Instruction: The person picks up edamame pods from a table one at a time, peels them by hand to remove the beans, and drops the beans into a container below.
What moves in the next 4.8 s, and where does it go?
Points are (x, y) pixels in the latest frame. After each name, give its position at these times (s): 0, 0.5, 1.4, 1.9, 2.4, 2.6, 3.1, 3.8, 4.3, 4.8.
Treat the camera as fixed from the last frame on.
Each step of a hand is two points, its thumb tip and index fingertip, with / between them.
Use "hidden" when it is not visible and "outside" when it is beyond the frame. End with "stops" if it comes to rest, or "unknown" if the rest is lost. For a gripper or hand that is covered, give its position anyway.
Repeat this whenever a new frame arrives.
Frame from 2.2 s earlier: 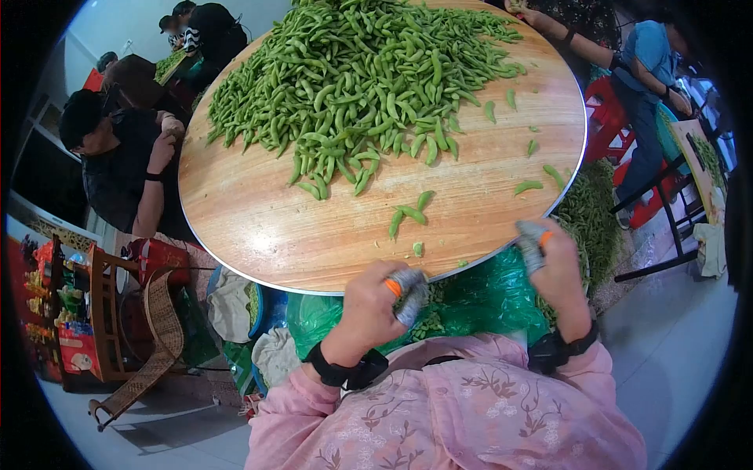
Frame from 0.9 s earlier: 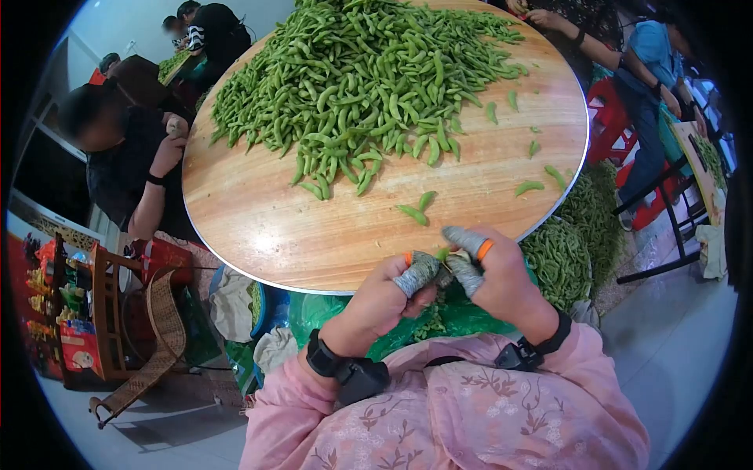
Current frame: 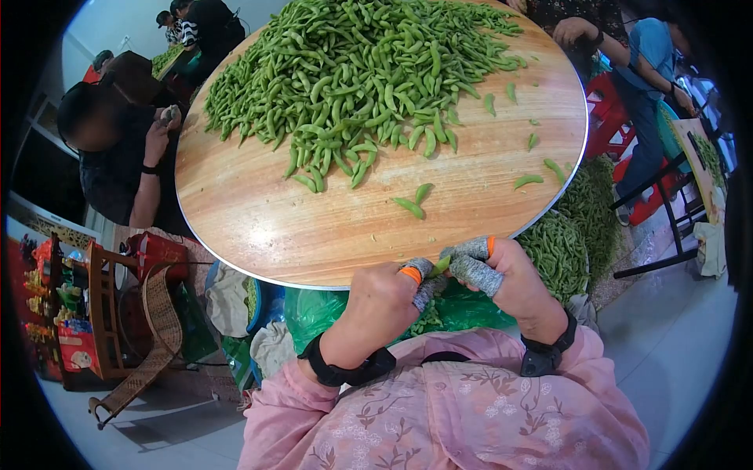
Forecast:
green edamame pod: (441, 266) (443, 270) (432, 269) (426, 282) hidden hidden hidden hidden hidden hidden
green edamame pod: (409, 207) (409, 207) (409, 207) (409, 207) (414, 197) (423, 219) (440, 250) (442, 257) (441, 266) hidden
left hand: (428, 284)/(425, 272) (431, 287)/(428, 275) (420, 262)/(424, 280) (427, 281)/(431, 284) (418, 208)/(393, 214) (417, 236)/(400, 235) (433, 275)/(433, 266) (439, 274)/(432, 274) (432, 274)/(432, 283) (426, 226)/(419, 221)
right hand: (457, 267)/(443, 263) (453, 268)/(445, 267) (443, 271)/(436, 266) (446, 286)/(438, 279) (578, 231)/(575, 211) (501, 246)/(497, 227) (458, 253)/(444, 254) (451, 259)/(440, 262) (447, 275)/(442, 274) (557, 253)/(551, 242)

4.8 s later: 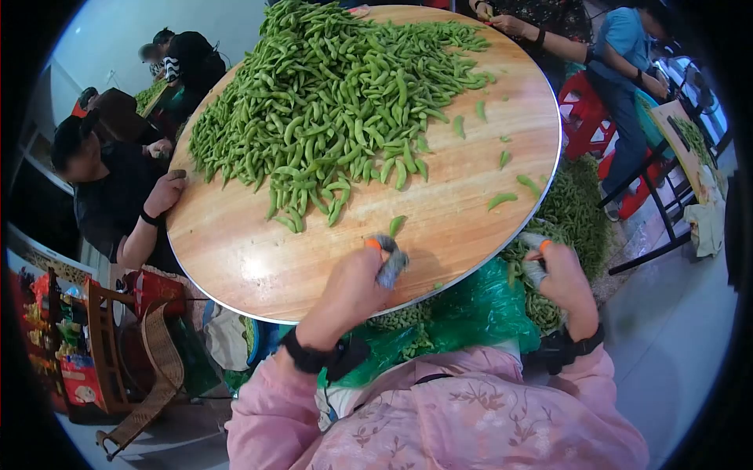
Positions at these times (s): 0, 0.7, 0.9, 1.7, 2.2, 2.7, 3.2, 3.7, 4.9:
green edamame pod: (397, 224) (417, 266) (412, 275) (406, 279) (410, 286) (409, 287) (401, 292) hidden hidden
left hand: (398, 260)/(392, 255) (400, 272)/(397, 265) (400, 280)/(399, 275) (395, 293)/(400, 294) (403, 303)/(404, 303) (405, 304)/(401, 295) (403, 304)/(403, 307) (372, 301)/(379, 284) (364, 280)/(361, 266)
right hand: (535, 269)/(529, 258) (432, 275)/(419, 250) (420, 276)/(411, 262) (415, 291)/(405, 278) (418, 292)/(411, 294) (415, 295)/(409, 295) (417, 302)/(412, 297) (557, 234)/(569, 209) (371, 165)/(343, 147)

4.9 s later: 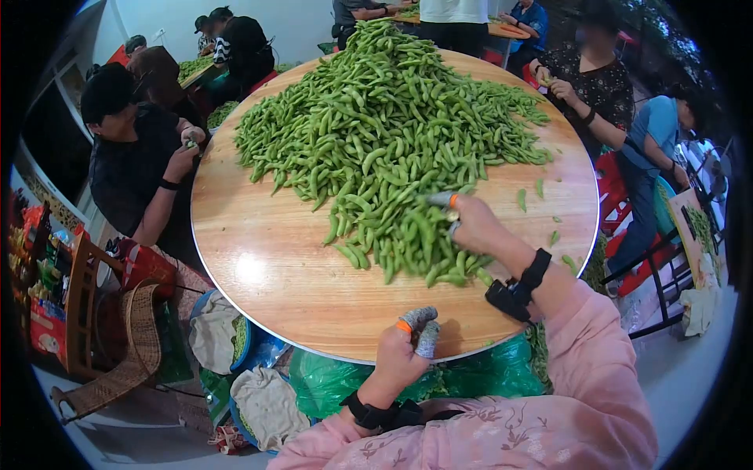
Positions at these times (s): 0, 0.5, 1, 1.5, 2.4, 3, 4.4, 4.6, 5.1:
long green edamame pod: hidden (439, 288) (439, 288) (439, 288) (439, 288) hidden (470, 341) stops
small flat edamame pod: (521, 200) (521, 200) (531, 198) (606, 257) hidden hidden hidden hidden hidden
left hand: (432, 330)/(430, 316) (434, 330)/(432, 317) (430, 327)/(427, 315) (444, 349)/(448, 337) outside (443, 294)/(428, 289) (456, 366)/(454, 354) (459, 368)/(457, 356) (453, 367)/(454, 357)
right hand: (452, 220)/(431, 196) (559, 197)/(549, 176) (535, 211)/(523, 184) (603, 263)/(608, 239) (451, 357)/(437, 336) (489, 381)/(481, 365) (488, 360)/(477, 358) (487, 359)/(476, 359) (481, 354)/(475, 359)

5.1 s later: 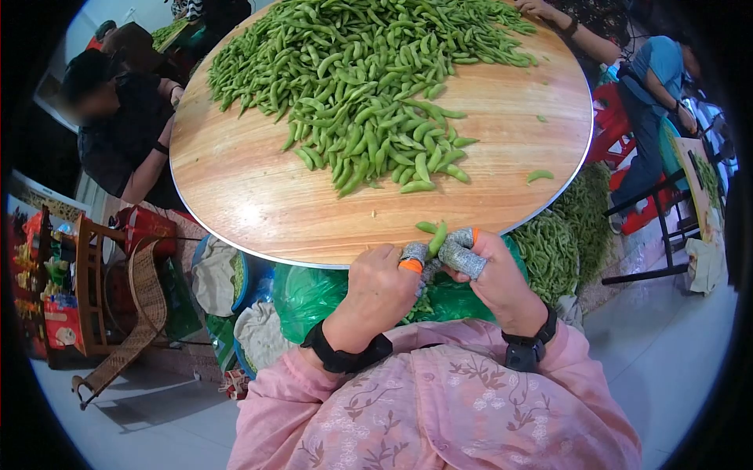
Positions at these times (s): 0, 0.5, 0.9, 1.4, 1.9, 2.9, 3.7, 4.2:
long green edamame pod: (438, 240) (431, 247) (435, 250) (427, 255) (426, 250) (426, 282) hidden hidden
short green edamame pod: (426, 227) (426, 227) (426, 227) (426, 227) (426, 227) (426, 227) (431, 224) (451, 249)
left hand: (416, 271)/(415, 257) (423, 257)/(421, 260) (425, 267)/(426, 274) (434, 270)/(426, 276) (409, 272)/(419, 259) (429, 270)/(423, 273) (421, 233)/(412, 221) (443, 249)/(439, 259)
right hand: (444, 252)/(438, 258) (442, 260)/(436, 259) (442, 268)/(438, 267) (442, 267)/(442, 271) (442, 262)/(441, 261) (444, 281)/(434, 274) (534, 253)/(533, 238) (461, 252)/(446, 239)

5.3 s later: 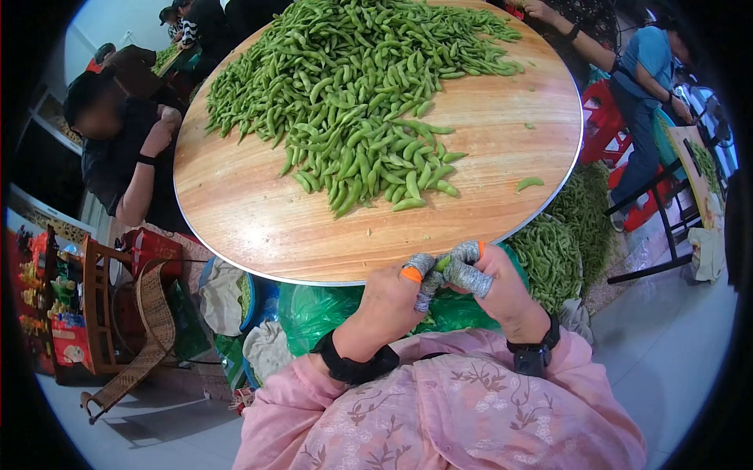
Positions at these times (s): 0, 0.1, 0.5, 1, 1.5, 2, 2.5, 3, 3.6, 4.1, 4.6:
short green edamame pod: (442, 263) (438, 266) (433, 280) hidden hidden hidden hidden hidden hidden hidden hidden
green edamame pod: (408, 204) (408, 204) (408, 204) (420, 198) (417, 253) (434, 257) (441, 262) (440, 265) (428, 273) (427, 277) hidden
left hand: (432, 275)/(427, 270) (435, 274)/(431, 272) (425, 283)/(426, 285) (403, 219)/(403, 205) (419, 265)/(416, 253) (433, 280)/(434, 273) (435, 280)/(434, 277) (435, 281)/(432, 274) (434, 277)/(430, 282) (424, 286)/(424, 290) (390, 194)/(404, 172)
right hand: (447, 271)/(442, 273) (445, 275)/(440, 274) (445, 289)/(437, 280) (540, 257)/(536, 242) (468, 266)/(460, 250) (450, 260)/(438, 256) (455, 266)/(440, 266) (450, 269)/(438, 267) (441, 280)/(435, 275) (438, 285)/(433, 281) (548, 257)/(551, 251)

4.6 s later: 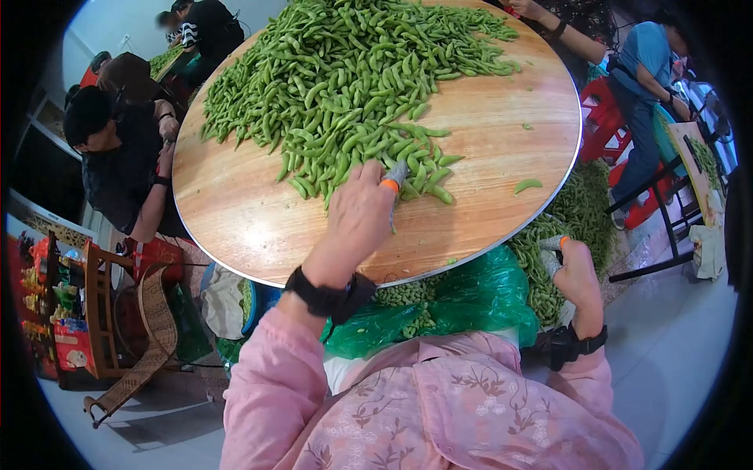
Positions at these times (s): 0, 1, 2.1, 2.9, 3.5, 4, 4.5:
green edamame pod: hidden (435, 256) (432, 268) (424, 278) hidden hidden hidden
left hand: (385, 200)/(398, 178) (412, 285)/(418, 257) (422, 287)/(417, 270) (412, 281)/(414, 287) (374, 224)/(363, 217) (403, 270)/(396, 257) (404, 250)/(386, 240)
right hand: (546, 260)/(549, 253) (446, 259)/(435, 264) (438, 275)/(430, 278) (432, 291)/(425, 287) (527, 259)/(519, 248) (551, 252)/(550, 244) (510, 263)/(505, 248)

